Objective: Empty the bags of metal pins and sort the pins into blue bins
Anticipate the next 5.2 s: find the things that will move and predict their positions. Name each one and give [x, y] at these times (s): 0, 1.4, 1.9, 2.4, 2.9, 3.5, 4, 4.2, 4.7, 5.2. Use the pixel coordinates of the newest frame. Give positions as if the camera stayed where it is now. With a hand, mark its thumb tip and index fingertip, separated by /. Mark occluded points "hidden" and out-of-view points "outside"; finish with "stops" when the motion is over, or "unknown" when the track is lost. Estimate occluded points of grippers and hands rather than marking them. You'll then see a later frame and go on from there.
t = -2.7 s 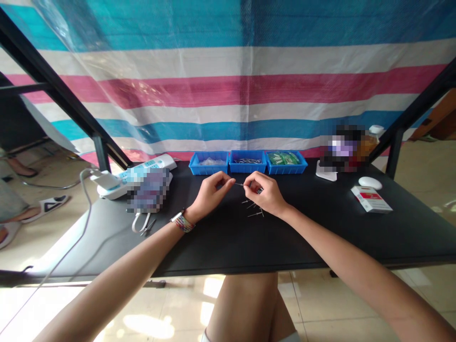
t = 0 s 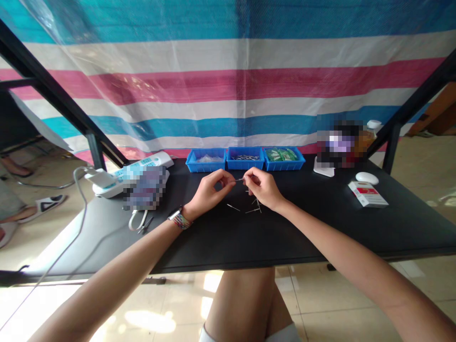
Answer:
thin metal pin: [239, 180] [238, 179] [248, 156] hidden hidden hidden hidden hidden hidden hidden
thin metal pin: [233, 207] [233, 207] [233, 207] [229, 215] [241, 183] [240, 181] [240, 180] [239, 179] [233, 192] hidden
left hand: [236, 183]/[233, 185] [232, 179]/[229, 183] [228, 176]/[228, 177] [228, 176]/[228, 178] [236, 185]/[234, 189] [234, 180]/[231, 191] [234, 181]/[231, 184] [233, 179]/[229, 184] [230, 176]/[227, 186] [239, 193]/[240, 191]
right hand: [242, 177]/[245, 183] [243, 182]/[245, 182] [256, 159]/[253, 157] [229, 219]/[228, 219] [241, 187]/[242, 185] [241, 184]/[243, 183] [239, 180]/[244, 184] [241, 182]/[243, 179] [240, 195]/[241, 193] [264, 157]/[261, 159]

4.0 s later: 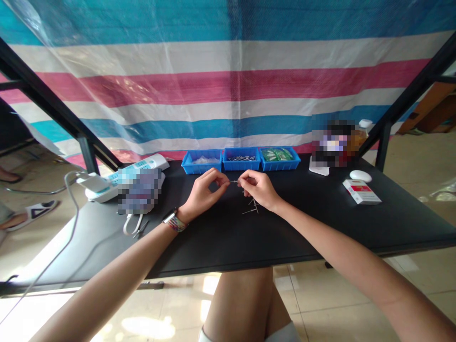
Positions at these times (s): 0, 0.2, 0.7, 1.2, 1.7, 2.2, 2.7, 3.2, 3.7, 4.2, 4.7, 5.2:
thin metal pin: [234, 181] [233, 181] [228, 194] hidden hidden hidden hidden hidden hidden hidden hidden hidden
thin metal pin: [249, 211] [249, 211] [249, 211] [249, 211] [249, 211] [234, 183] [236, 181] [234, 181] [234, 184] [234, 180] [239, 168] hidden
left hand: [230, 182]/[227, 185] [229, 180]/[225, 185] [226, 178]/[224, 187] [236, 194]/[236, 192] [246, 213]/[247, 211] [228, 182]/[228, 185] [232, 185]/[230, 186] [229, 181]/[227, 186] [230, 182]/[227, 188] [229, 182]/[228, 186] [227, 180]/[226, 181] [226, 183]/[226, 185]
right hand: [235, 181]/[240, 185] [237, 183]/[239, 180] [236, 196]/[238, 194] [259, 158]/[257, 159] [247, 181]/[246, 185] [238, 187]/[241, 187] [239, 177]/[244, 184] [237, 183]/[242, 181] [237, 185]/[242, 184] [236, 183]/[240, 183] [244, 168]/[246, 169] [248, 187]/[246, 187]

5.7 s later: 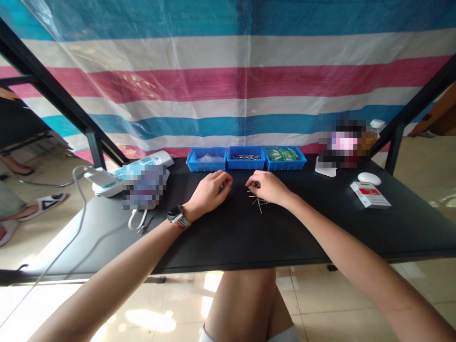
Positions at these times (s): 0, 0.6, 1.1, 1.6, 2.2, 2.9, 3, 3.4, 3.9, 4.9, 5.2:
thin metal pin: [248, 188] [241, 181] [238, 179] [240, 179] [242, 170] hidden hidden hidden hidden hidden hidden
thin metal pin: hidden hidden hidden hidden hidden [243, 193] [242, 189] [239, 181] [238, 180] [237, 182] [239, 169]
left hand: [230, 183]/[232, 185] [238, 187]/[236, 183] [233, 180]/[232, 187] [233, 182]/[232, 184] [233, 181]/[232, 184] [233, 182]/[233, 186] [233, 183]/[235, 187] [238, 188]/[236, 186] [234, 182]/[232, 189] [233, 180]/[229, 186] [230, 179]/[230, 177]
right hand: [251, 186]/[246, 188] [244, 178]/[247, 179] [242, 182]/[244, 181] [242, 177]/[246, 180] [248, 169]/[251, 170] [247, 193]/[242, 195] [247, 189]/[240, 190] [244, 180]/[240, 178] [241, 183]/[243, 181] [241, 187]/[244, 185] [246, 171]/[248, 170]

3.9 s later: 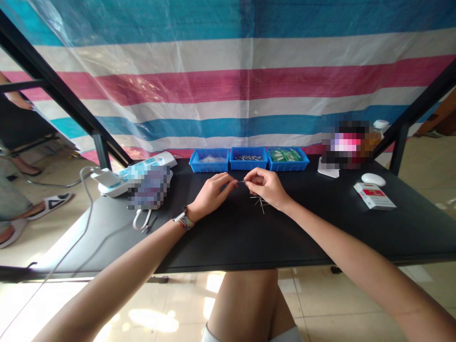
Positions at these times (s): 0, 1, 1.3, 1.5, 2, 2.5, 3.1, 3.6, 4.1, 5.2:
thin metal pin: [241, 181] [240, 183] [242, 170] hidden hidden hidden hidden hidden hidden hidden
thin metal pin: hidden hidden hidden [259, 184] [258, 184] [242, 184] [241, 182] [240, 182] [240, 181] [251, 156]
left hand: [237, 183]/[235, 190] [236, 181]/[231, 186] [233, 180]/[233, 178] [233, 180]/[234, 179] [234, 182]/[235, 182] [236, 185]/[238, 178] [236, 185]/[237, 186] [235, 183]/[236, 183] [236, 183]/[234, 187] [230, 177]/[232, 174]
right hand: [243, 184]/[246, 182] [244, 188]/[247, 186] [248, 172]/[251, 171] [258, 165]/[257, 158] [264, 186]/[263, 187] [249, 183]/[249, 183] [243, 185]/[246, 184] [243, 180]/[247, 185] [244, 183]/[248, 182] [256, 162]/[258, 161]

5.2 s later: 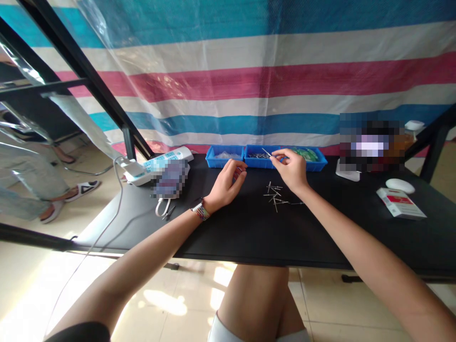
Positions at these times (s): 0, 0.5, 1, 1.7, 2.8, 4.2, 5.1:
left hand: [246, 173]/[247, 170] [248, 177]/[249, 178] [248, 179]/[250, 180] [255, 188]/[256, 186] [251, 180]/[249, 179] [252, 179]/[250, 178] [251, 186]/[251, 186]
right hand: [272, 160]/[273, 158] [270, 186]/[261, 188] [269, 185]/[267, 187] [255, 185]/[254, 171] [258, 178]/[260, 177] [259, 178]/[264, 176] [261, 178]/[258, 177]

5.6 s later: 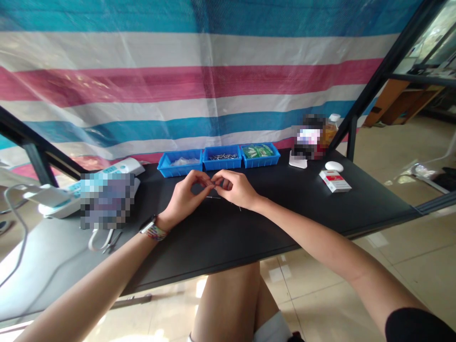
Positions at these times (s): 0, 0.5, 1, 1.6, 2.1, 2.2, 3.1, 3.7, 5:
thin metal pin: [214, 198] [214, 198] [214, 198] [214, 198] [215, 198] [214, 196] [214, 181] stops
left hand: [213, 186]/[208, 181] [214, 186]/[210, 184] [208, 181]/[207, 186] [208, 182]/[208, 186] [213, 199]/[216, 199] [212, 197]/[213, 198] [210, 182]/[203, 184] [212, 185]/[209, 184] [210, 183]/[209, 185]
right hand: [215, 189]/[211, 184] [212, 183]/[218, 180] [216, 183]/[218, 182] [218, 182]/[221, 180] [240, 158]/[236, 156] [238, 163]/[234, 163] [219, 185]/[219, 185] [218, 179]/[222, 184] [220, 184]/[223, 180]

